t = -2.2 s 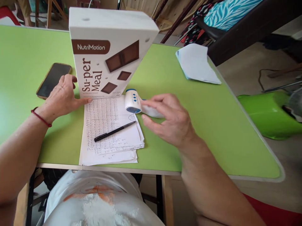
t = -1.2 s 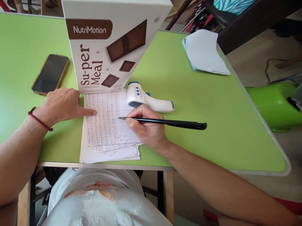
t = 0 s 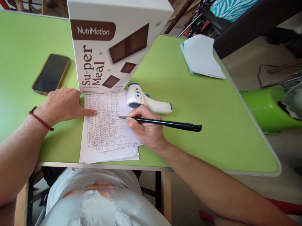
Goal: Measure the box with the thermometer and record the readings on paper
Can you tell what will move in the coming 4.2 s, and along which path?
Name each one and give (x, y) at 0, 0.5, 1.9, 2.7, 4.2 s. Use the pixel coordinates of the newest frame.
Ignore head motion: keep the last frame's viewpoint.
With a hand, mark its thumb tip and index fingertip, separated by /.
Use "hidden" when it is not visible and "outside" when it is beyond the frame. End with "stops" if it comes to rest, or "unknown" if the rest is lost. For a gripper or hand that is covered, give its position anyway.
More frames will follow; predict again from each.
white and blue infrared thermometer: (146, 101) (146, 101) (146, 101) (146, 101) (168, 96)
black pen: (161, 123) (160, 124) (163, 124) (178, 132) (114, 126)
left hand: (96, 114)/(76, 108) (96, 113)/(75, 108) (96, 113)/(75, 108) (96, 114)/(76, 110) (95, 84)/(81, 61)
right hand: (127, 119)/(131, 123) (127, 120)/(132, 123) (129, 118)/(133, 123) (137, 117)/(139, 120) (144, 113)/(143, 102)

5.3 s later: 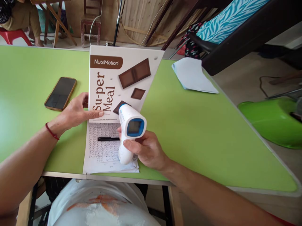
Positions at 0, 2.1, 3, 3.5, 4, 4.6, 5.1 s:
white NutriMotion Super Meal box: (120, 83) (112, 80) (114, 77) stops
white and blue infrared thermometer: (130, 132) (142, 116) (148, 116) stops
black pen: (110, 139) (110, 139) (194, 132) (163, 136) stops
left hand: (106, 115)/(100, 101) (99, 106)/(92, 89) (113, 155)/(118, 139) (117, 158)/(117, 135) stops
right hand: (119, 141)/(126, 143) (143, 123)/(139, 112) (144, 129)/(147, 130) (131, 130)/(135, 135) stops

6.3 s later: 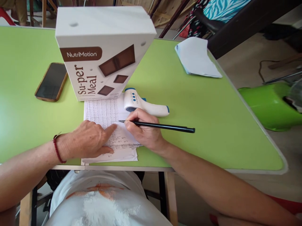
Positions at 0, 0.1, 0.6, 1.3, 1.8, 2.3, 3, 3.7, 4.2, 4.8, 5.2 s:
white NutriMotion Super Meal box: (103, 60) (103, 60) (103, 60) (103, 60) (103, 60) (109, 64) (115, 69) (116, 70) (116, 70) (110, 54) (104, 64)
white and blue infrared thermometer: (143, 105) (143, 105) (143, 105) (143, 105) (143, 105) (139, 105) (131, 127) (127, 127) (127, 128) (150, 107) (138, 104)
black pen: (158, 126) (158, 126) (159, 126) (150, 139) (125, 139) (106, 127) stops
left hand: (110, 149)/(111, 127) (110, 148)/(111, 127) (110, 149)/(111, 126) (111, 160)/(112, 127) (107, 154)/(108, 126) unknown
right hand: (127, 121)/(130, 126) (127, 121)/(130, 126) (128, 121)/(131, 127) (140, 118)/(133, 119) (142, 126)/(136, 130) (137, 113)/(139, 99) (119, 137)/(127, 138) (117, 135)/(121, 137) (116, 136)/(120, 136) (133, 123)/(134, 110) (134, 110)/(136, 98)

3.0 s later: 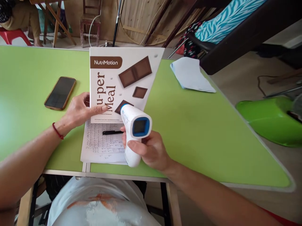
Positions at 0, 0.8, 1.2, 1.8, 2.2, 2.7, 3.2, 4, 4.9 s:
white NutriMotion Super Meal box: (120, 83) (121, 84) (120, 84) (115, 71) (110, 78) stops
white and blue infrared thermometer: (134, 132) (131, 131) (131, 131) (150, 115) (141, 113) stops
black pen: (114, 132) (114, 132) (114, 132) (114, 132) (114, 132) (114, 132) (192, 125) (154, 130) (154, 130)
left hand: (110, 109)/(101, 101) (110, 111)/(102, 103) (108, 113)/(102, 103) (102, 104)/(93, 89) (97, 102)/(90, 90) (102, 100)/(78, 98) (113, 163)/(113, 142) (115, 147)/(112, 134) (115, 147)/(112, 134)
right hand: (123, 143)/(130, 144) (121, 140)/(125, 143) (121, 141)/(124, 142) (136, 130)/(137, 118) (137, 119)/(138, 108) (140, 126)/(133, 124) (143, 124)/(145, 125) (127, 126)/(130, 131) (129, 126)/(131, 130)

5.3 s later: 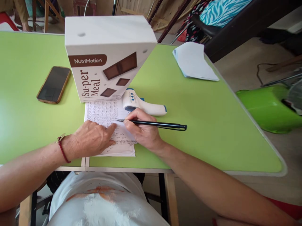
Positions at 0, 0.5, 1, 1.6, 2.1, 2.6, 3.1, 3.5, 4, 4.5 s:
white NutriMotion Super Meal box: (107, 65) (107, 65) (107, 65) (107, 65) (107, 65) (107, 65) (105, 65) (109, 61) (113, 72) (114, 72)
white and blue infrared thermometer: (141, 105) (141, 105) (141, 105) (141, 105) (141, 105) (141, 105) (136, 104) (164, 107) (126, 127) (125, 127)
black pen: (153, 124) (153, 124) (155, 123) (155, 123) (175, 127) (123, 131) (124, 134) stops
left hand: (112, 141)/(109, 129) (112, 141)/(109, 129) (111, 141)/(108, 129) (112, 141)/(109, 128) (111, 141)/(109, 129) (93, 105)/(81, 109) (95, 99)/(80, 65) (97, 95)/(88, 80) (102, 103)/(95, 93) (103, 105)/(97, 93)
right hand: (125, 121)/(129, 125) (127, 120)/(130, 124) (128, 119)/(131, 124) (128, 119)/(131, 124) (140, 115)/(140, 117) (138, 123)/(133, 126) (138, 112)/(136, 98) (139, 123)/(146, 112) (119, 136)/(122, 135) (118, 138)/(119, 136)

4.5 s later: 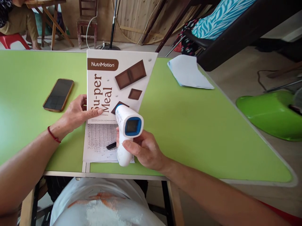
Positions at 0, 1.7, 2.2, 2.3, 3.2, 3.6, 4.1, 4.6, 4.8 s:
white NutriMotion Super Meal box: (117, 84) (108, 78) stops
white and blue infrared thermometer: (127, 132) (145, 111) stops
black pen: (112, 146) (112, 146) (193, 126) (178, 125) (156, 130) stops
left hand: (107, 112)/(101, 102) (97, 94)/(81, 71) (121, 141)/(117, 134) (119, 140)/(116, 133) (116, 141)/(115, 133) stops
right hand: (121, 143)/(122, 142) (143, 126)/(137, 127) (148, 122)/(153, 123) (146, 123)/(145, 123) (128, 127)/(131, 131) stops

